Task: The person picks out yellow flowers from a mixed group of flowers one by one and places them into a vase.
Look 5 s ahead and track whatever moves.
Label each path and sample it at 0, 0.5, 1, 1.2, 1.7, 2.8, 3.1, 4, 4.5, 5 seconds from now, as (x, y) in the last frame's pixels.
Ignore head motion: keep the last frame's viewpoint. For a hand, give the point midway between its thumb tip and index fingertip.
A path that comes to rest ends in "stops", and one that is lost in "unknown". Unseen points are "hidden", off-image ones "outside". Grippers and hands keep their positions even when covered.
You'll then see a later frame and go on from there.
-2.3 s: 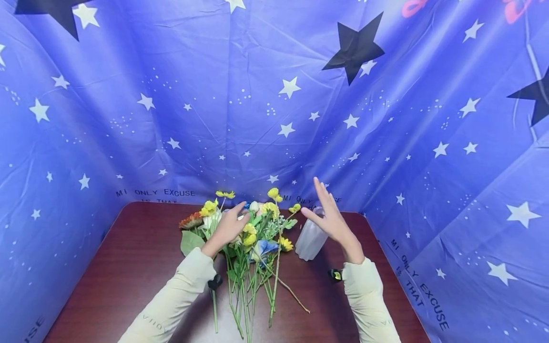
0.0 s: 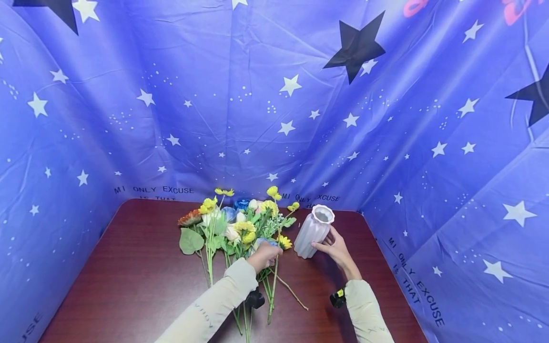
yellow flower stem with two blooms and a leaf: (279, 246) (281, 245) (283, 240) (284, 238) (284, 235) (284, 220) (285, 219) (286, 213) (284, 210) (283, 205)

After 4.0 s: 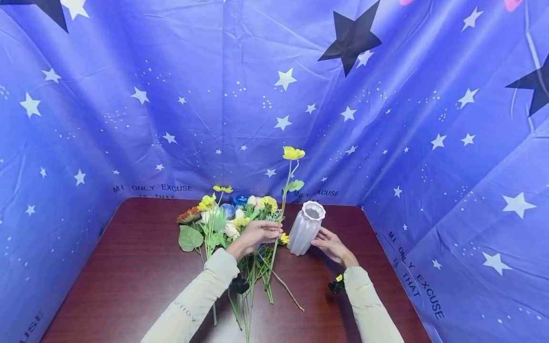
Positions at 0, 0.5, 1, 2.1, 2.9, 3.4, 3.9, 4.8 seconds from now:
yellow flower stem with two blooms and a leaf: (283, 210) (282, 207) (280, 201) (283, 178) (284, 159) (287, 147) (288, 138) (295, 148)
left hand: (287, 230) (286, 227) (286, 222) (290, 197) (292, 181) (297, 169) (301, 163) (308, 168)

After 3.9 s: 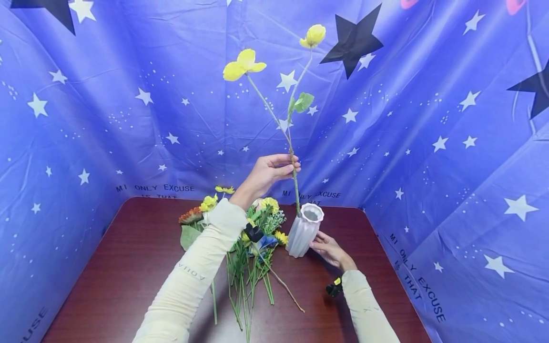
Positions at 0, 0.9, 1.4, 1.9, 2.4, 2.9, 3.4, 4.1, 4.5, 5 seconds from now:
yellow flower stem with two blooms and a leaf: (290, 139) (297, 149) (304, 155) (311, 158) (320, 161) (319, 167) (321, 170) (328, 168) (334, 172) (331, 179)
left hand: (302, 164) (309, 169) (315, 174) (320, 181) (324, 186) (324, 190) (322, 194) (325, 200) (329, 205) (325, 209)

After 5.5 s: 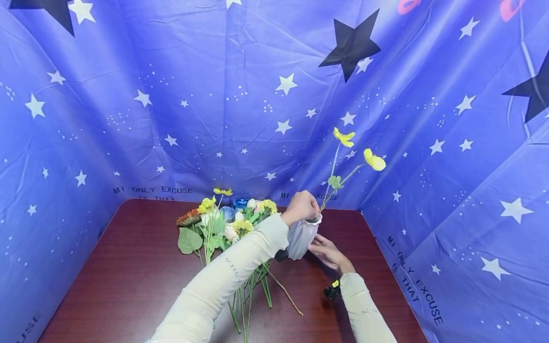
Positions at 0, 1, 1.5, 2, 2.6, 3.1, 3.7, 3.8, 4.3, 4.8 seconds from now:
yellow flower stem with two blooms and a leaf: (333, 188) (338, 193) (340, 192) (338, 198) (338, 196) (333, 191) stops
left hand: (325, 216) (326, 219) (328, 219) (327, 218) (325, 218) (321, 208) (313, 195) (309, 193) (286, 205) (279, 217)

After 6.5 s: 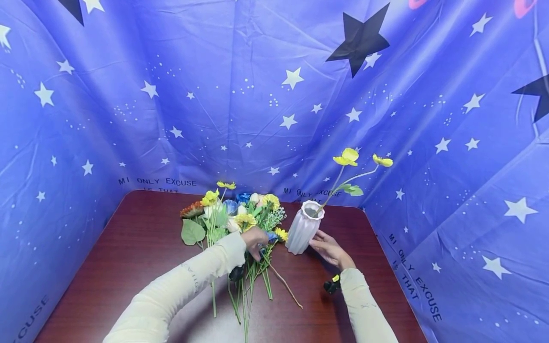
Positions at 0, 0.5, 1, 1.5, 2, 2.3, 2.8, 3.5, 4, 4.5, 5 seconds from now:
yellow flower with a single bloom: (268, 262) (268, 262) (269, 258) (269, 258) (271, 254) (272, 253) (275, 246) (278, 232) (280, 223) (282, 217) (283, 209)
left hand: (270, 258) (270, 259) (273, 256) (274, 251) (275, 249) (276, 248) (279, 239) (284, 224) (288, 217) (288, 210) (292, 201)

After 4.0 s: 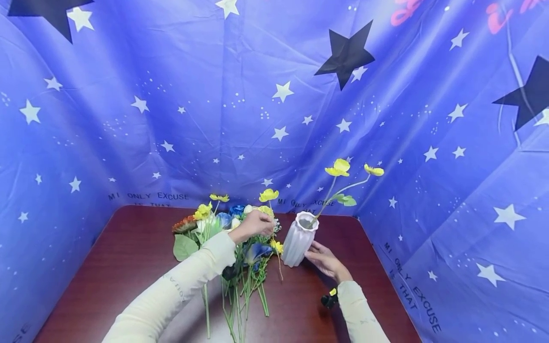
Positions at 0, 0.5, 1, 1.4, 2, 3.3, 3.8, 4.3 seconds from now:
yellow flower with a single bloom: (274, 234) (276, 228) (277, 219) (279, 210) (280, 198) (292, 179) (296, 170) (303, 178)
left hand: (282, 228) (282, 221) (285, 211) (289, 200) (290, 187) (303, 172) (306, 166) (315, 171)

